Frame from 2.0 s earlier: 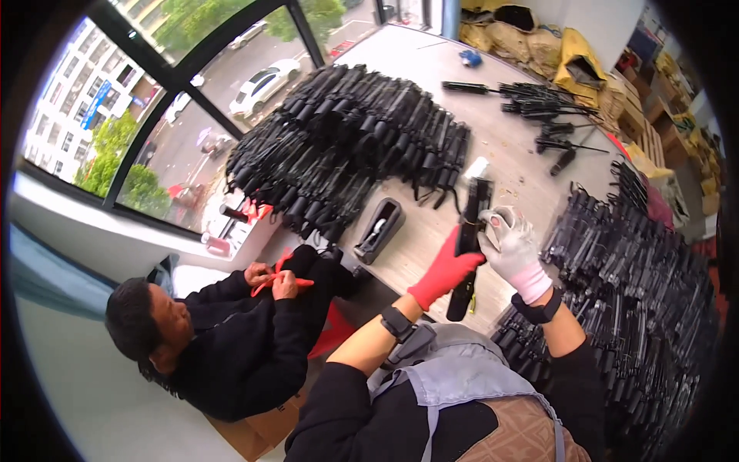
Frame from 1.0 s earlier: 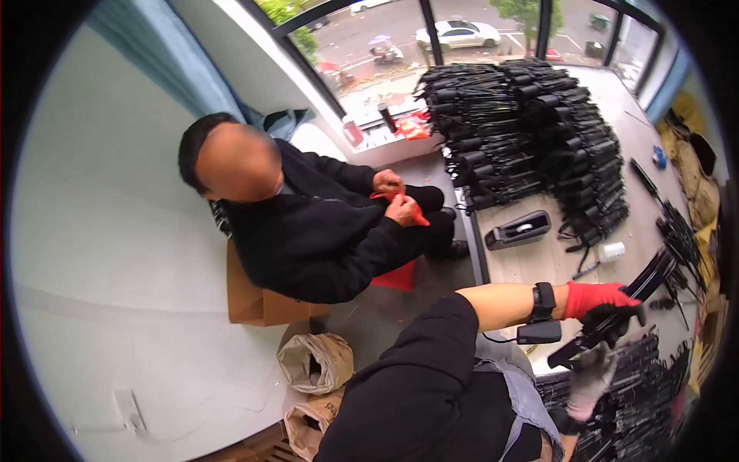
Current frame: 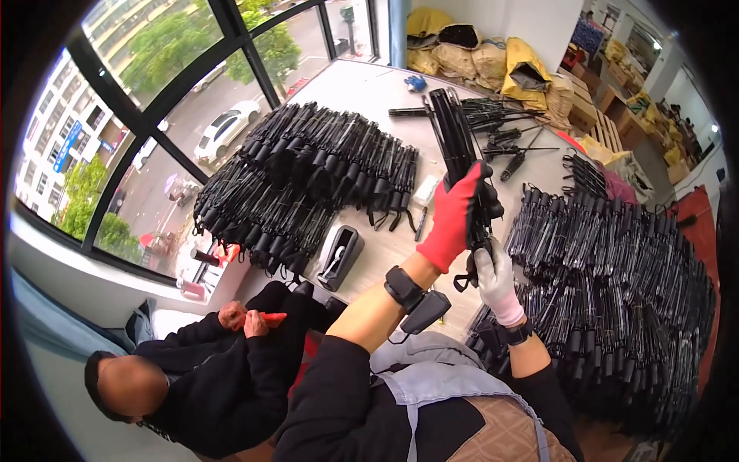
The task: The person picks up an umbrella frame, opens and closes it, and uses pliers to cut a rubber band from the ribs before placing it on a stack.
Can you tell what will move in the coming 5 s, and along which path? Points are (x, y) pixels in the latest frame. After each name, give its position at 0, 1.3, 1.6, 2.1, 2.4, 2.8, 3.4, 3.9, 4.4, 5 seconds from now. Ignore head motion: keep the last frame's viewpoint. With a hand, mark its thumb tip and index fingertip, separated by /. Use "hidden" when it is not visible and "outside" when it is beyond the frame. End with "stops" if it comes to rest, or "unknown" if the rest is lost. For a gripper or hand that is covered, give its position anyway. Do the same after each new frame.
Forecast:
black folding umbrella frame: (464, 179) (421, 112) (431, 121) (481, 152) (524, 122) (476, 18) (406, 133) (431, 180) (410, 233) (413, 256)
left hand: (478, 162)/(488, 171) (312, 102)/(334, 97) (396, 46)/(421, 51) (505, 145)/(498, 141) (541, 137)/(521, 117) (530, 150)/(508, 143) (343, 70)/(387, 61) (420, 138)/(441, 140) (422, 217)/(427, 208) (421, 272)/(420, 252)
right hand: (477, 251)/(473, 254) (541, 286)/(516, 287) (524, 277)/(509, 279) (503, 235)/(499, 217) (520, 202)/(536, 180) (505, 210)/(506, 193) (516, 309)/(499, 314) (486, 237)/(472, 226) (493, 242)/(480, 229) (433, 243)/(432, 221)

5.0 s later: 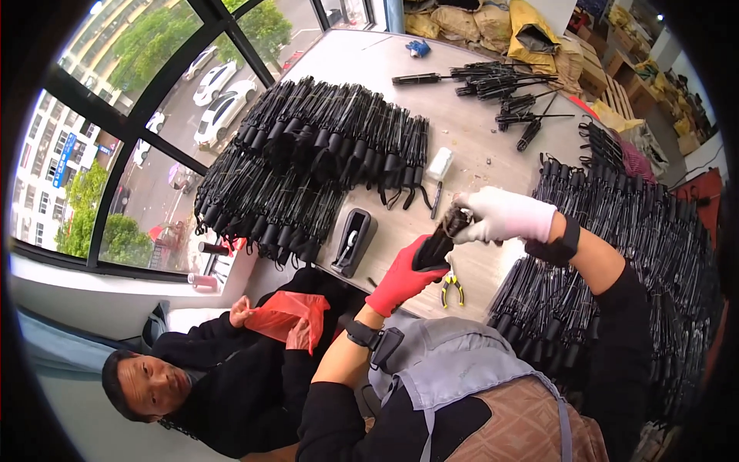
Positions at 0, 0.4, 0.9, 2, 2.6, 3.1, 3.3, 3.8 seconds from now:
black folding umbrella frame: (436, 247) (405, 275) (389, 285) (364, 282) (380, 276) (382, 267) (381, 269) (270, 207)
yellow-handled pliers: (451, 285) (451, 285) (451, 285) (453, 282) (428, 316) (428, 314) (423, 307) (455, 277)
left hand: (446, 264)/(444, 241) (416, 253)/(411, 248) (387, 263)/(390, 257) (368, 271)/(366, 260) (391, 268)/(381, 255) (398, 263)/(386, 252) (395, 258)/(384, 252) (271, 215)/(260, 198)
right hand: (459, 234)/(456, 208) (447, 246)/(441, 253) (402, 289)/(410, 300) (447, 288)/(461, 282) (427, 322)/(435, 316) (430, 322)/(438, 313) (426, 312)/(431, 306) (450, 282)/(455, 285)

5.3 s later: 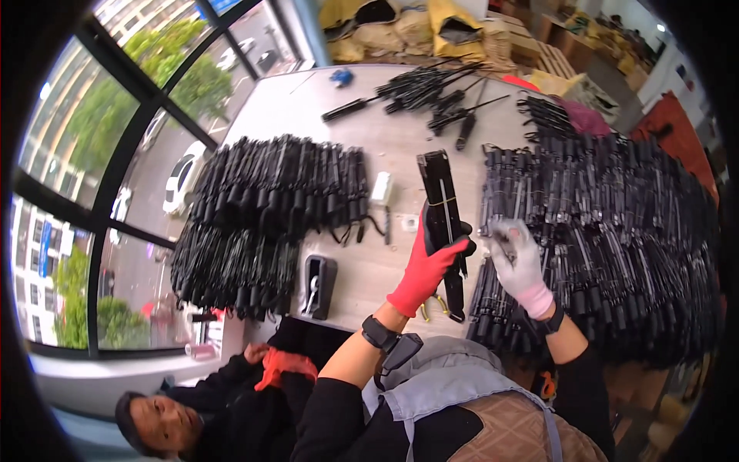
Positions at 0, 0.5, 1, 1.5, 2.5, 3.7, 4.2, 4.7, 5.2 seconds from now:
black folding umbrella frame: (445, 231) (381, 281) (379, 300) (380, 206) (415, 144) (367, 108) (408, 162) (440, 154) outside
left hand: (464, 237)/(448, 204) (396, 279)/(371, 260) (402, 305)/(400, 297) (363, 205)/(379, 182) (420, 132)/(414, 128) (310, 154)/(324, 132) (386, 117)/(400, 127) (450, 132)/(453, 131) (491, 151)/(481, 151)
right hand: (490, 249)/(493, 228) (412, 256)/(414, 262) (500, 203)/(487, 222) (432, 248)/(428, 239) (465, 197)/(452, 187) (501, 242)/(484, 246) (502, 247)/(485, 250) (479, 217)/(463, 221) (482, 207)/(485, 183)

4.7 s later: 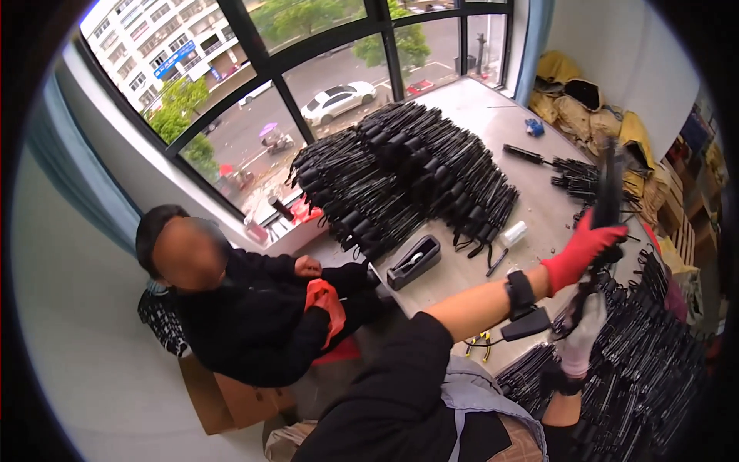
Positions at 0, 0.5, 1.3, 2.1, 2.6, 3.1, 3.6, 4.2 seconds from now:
black folding umbrella frame: (600, 237) (640, 121) (553, 196) (482, 270) (471, 295) (422, 311) stops
yellow-handled pliers: (479, 343) (479, 343) (479, 343) (479, 343) (479, 343) (488, 339) (494, 343) (458, 363)
left hand: (619, 227)/(618, 229) (634, 255)/(624, 254) (533, 109)/(559, 122) (501, 256)/(505, 249) (473, 307)/(474, 290) (439, 294)/(437, 289) (441, 302)/(438, 293) (442, 307)/(436, 296)
right hand: (590, 297)/(576, 294) (585, 299)/(597, 286) (558, 387)/(544, 380) (541, 305)/(539, 290) (489, 295)/(491, 281) (480, 341)/(498, 337) (485, 342)/(484, 336) (457, 367)/(462, 352)

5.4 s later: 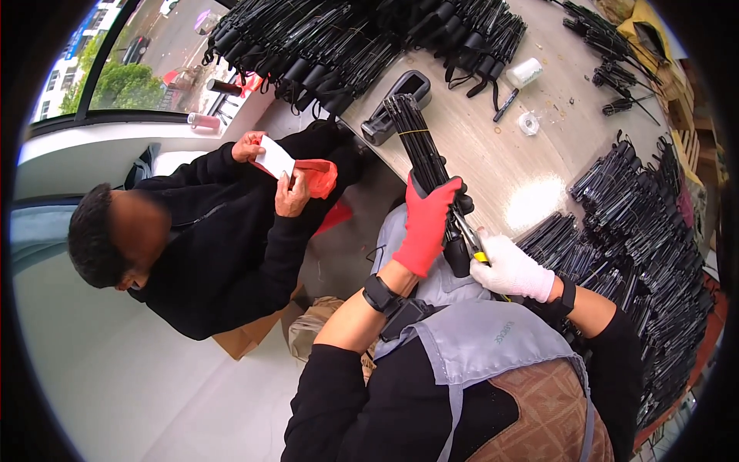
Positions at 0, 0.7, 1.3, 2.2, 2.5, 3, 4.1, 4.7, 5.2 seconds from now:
black folding umbrella frame: (432, 185) (435, 183) (422, 185) (424, 159) (427, 147) (433, 143) (475, 209) (467, 206) (374, 139)
yellow-handled pliers: (477, 251) (479, 251) (482, 249) (494, 206) (494, 206) (500, 208) (575, 190) (566, 181) (513, 190)
left hand: (458, 180)/(442, 164) (460, 180)/(444, 163) (438, 174)/(428, 160) (444, 171)/(448, 141) (444, 157)/(452, 131) (455, 144)/(459, 138) (479, 238)/(481, 225) (483, 228)/(475, 219) (390, 136)/(379, 127)
right hand: (478, 261)/(480, 244) (478, 263)/(480, 241) (481, 261)/(477, 250) (506, 205)/(508, 200) (504, 221)/(503, 216) (498, 221)/(505, 211) (592, 207)/(586, 186) (579, 190)/(580, 181) (513, 202)/(515, 198)

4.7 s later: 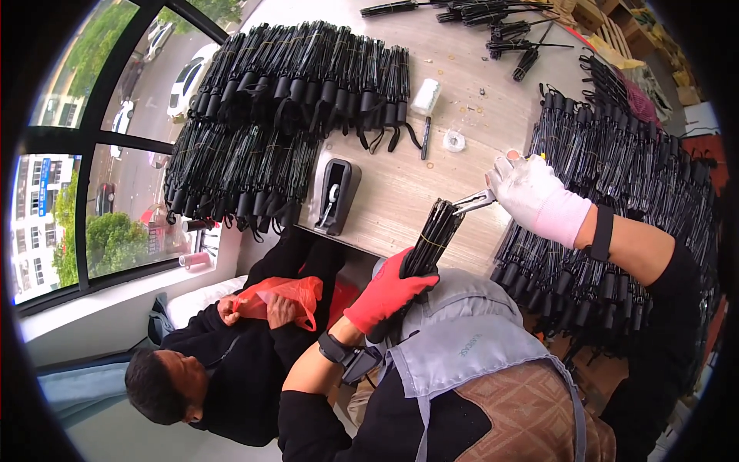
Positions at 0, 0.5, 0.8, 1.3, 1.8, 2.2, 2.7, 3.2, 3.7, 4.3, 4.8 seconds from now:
black folding umbrella frame: (416, 266) (327, 240) (233, 152) hidden hidden hidden hidden hidden hidden hidden hidden
black folding umbrella frame: hidden hidden hidden hidden (699, 333) (611, 244) (496, 189) (430, 213) (500, 202) (527, 185) (534, 86)
yellow-handled pliers: (485, 198) (470, 210) (477, 219) (481, 227) stops
left hand: (437, 277)/(429, 271) (337, 232)/(326, 228) (246, 165)/(234, 153) (360, 193)/(345, 169) (446, 224)/(445, 217) (604, 233)/(607, 219) (512, 215)/(500, 164) (458, 214)/(437, 198) (530, 222)/(516, 195) (534, 150)/(553, 162) (529, 66)/(572, 81)
right hand: (507, 191)/(505, 182) (477, 218)/(477, 213) (483, 229)/(491, 225) (675, 337)/(685, 333) (681, 363)/(686, 366) (608, 301)/(596, 302) (518, 191)/(517, 176) (498, 206)/(495, 212) (560, 235)/(555, 233) (542, 222)/(521, 220) (558, 201)/(557, 192)

